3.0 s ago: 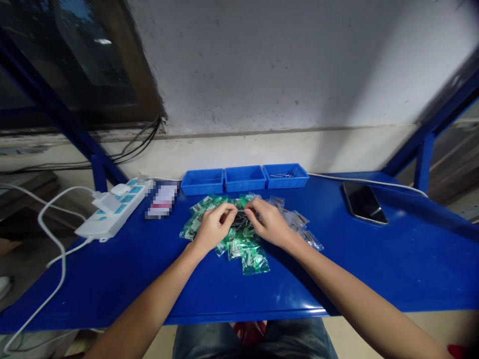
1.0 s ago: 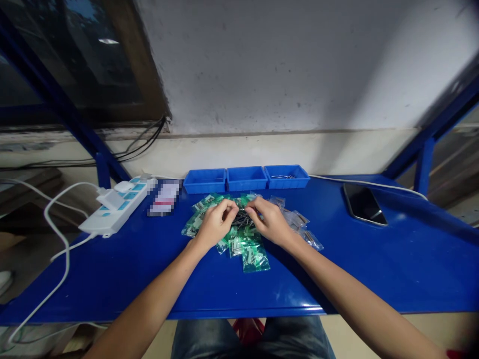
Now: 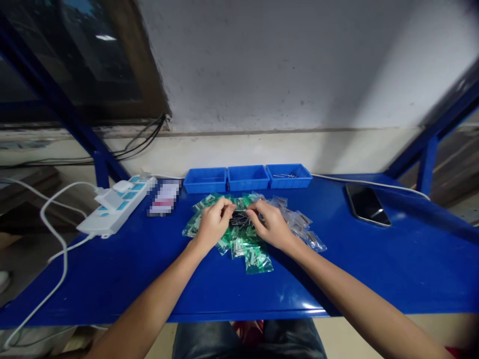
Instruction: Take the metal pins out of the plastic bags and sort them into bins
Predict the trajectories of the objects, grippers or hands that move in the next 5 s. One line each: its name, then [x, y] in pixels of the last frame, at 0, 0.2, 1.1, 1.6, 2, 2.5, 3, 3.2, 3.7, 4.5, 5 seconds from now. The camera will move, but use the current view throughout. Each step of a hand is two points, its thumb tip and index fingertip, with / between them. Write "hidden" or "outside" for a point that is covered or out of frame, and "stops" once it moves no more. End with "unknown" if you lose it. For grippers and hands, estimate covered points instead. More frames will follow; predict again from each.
left hand: [233, 207]/[232, 212] [238, 211]/[238, 215] [234, 223]/[234, 227] [240, 214]/[242, 217] [229, 204]/[223, 210] [244, 216]/[246, 212] [235, 209]/[240, 212] [235, 215]/[239, 215] [235, 223]/[235, 226] [240, 217]/[241, 222] [238, 213]/[242, 216]
right hand: [249, 212]/[248, 214] [253, 208]/[251, 212] [245, 222]/[240, 216] [250, 218]/[248, 220] [251, 214]/[252, 219] [251, 212]/[255, 221] [247, 220]/[245, 218] stops

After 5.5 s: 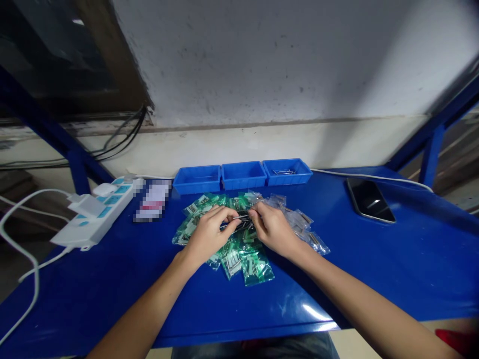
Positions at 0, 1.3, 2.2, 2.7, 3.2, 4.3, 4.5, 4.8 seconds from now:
left hand: [238, 220]/[237, 220] [234, 218]/[236, 214] [234, 218]/[236, 220] [234, 217]/[237, 218] [236, 218]/[237, 217] [229, 215]/[230, 219] stops

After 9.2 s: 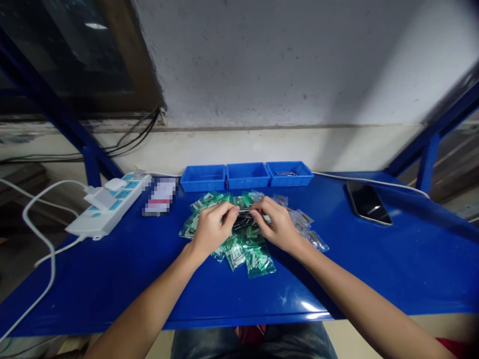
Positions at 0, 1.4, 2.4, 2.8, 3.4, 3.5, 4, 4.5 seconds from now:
left hand: [236, 210]/[236, 217] [240, 211]/[242, 213] [234, 206]/[238, 208] [232, 206]/[233, 207] [237, 210]/[238, 212] stops
right hand: [254, 213]/[252, 215] [267, 198]/[266, 193] [247, 216]/[249, 222] [250, 214]/[247, 209] [254, 210]/[252, 212] [253, 212]/[251, 214] [252, 210]/[253, 217] [251, 211]/[248, 212]

